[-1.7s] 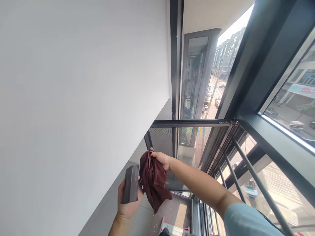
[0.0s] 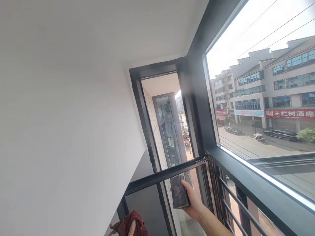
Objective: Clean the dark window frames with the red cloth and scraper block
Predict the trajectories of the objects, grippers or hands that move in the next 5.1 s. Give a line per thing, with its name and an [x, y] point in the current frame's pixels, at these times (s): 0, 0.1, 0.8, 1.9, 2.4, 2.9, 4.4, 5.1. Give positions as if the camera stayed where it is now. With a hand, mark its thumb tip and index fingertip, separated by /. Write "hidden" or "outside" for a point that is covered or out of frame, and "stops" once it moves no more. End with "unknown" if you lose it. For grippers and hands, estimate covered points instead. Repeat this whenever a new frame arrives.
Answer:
dark red cloth: hidden [138, 214] [155, 187] [156, 192] [156, 194] hidden [165, 165] [149, 183]
dark gray scraper block: [179, 191] [181, 185] hidden hidden hidden [172, 158] [170, 158] [149, 129]
right hand: [182, 182]/[175, 187] [183, 176]/[178, 179] unknown

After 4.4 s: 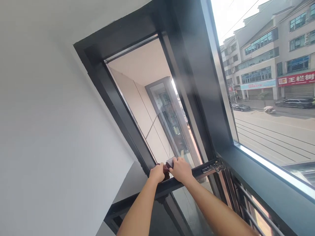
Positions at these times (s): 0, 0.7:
dark red cloth: [165, 171] [146, 202]
dark gray scraper block: [170, 163] [137, 131]
left hand: [160, 172]/[163, 167] [138, 201]/[133, 202]
right hand: [171, 168]/[174, 163] [137, 137]/[140, 129]

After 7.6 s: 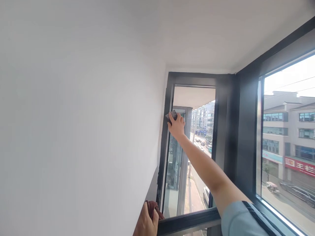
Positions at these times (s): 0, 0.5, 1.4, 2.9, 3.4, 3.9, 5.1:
dark gray scraper block: [172, 116] [168, 142] [161, 192] [168, 150] [169, 150] [169, 144] [165, 177]
right hand: [169, 123]/[169, 114] [170, 152]/[165, 144] [169, 201]/[160, 197] [167, 151]/[166, 155] [169, 150]/[168, 156] [170, 142]/[169, 147] [165, 167]/[163, 172]

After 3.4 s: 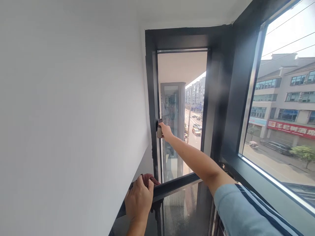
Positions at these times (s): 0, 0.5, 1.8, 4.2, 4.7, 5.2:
dark gray scraper block: [159, 128] [158, 123] [158, 152] hidden [159, 161] [160, 175]
right hand: [160, 129]/[159, 134] [159, 121]/[159, 126] [157, 145]/[156, 148] unknown

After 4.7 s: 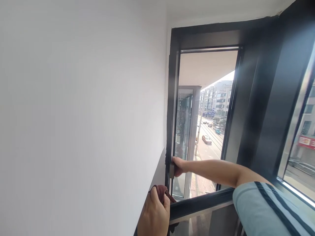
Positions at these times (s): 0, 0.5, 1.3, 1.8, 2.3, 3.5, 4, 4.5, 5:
dark gray scraper block: [173, 168] [174, 184] hidden hidden [175, 140] [169, 181] hidden hidden hidden
right hand: [173, 158]/[172, 163] [174, 174]/[174, 176] unknown

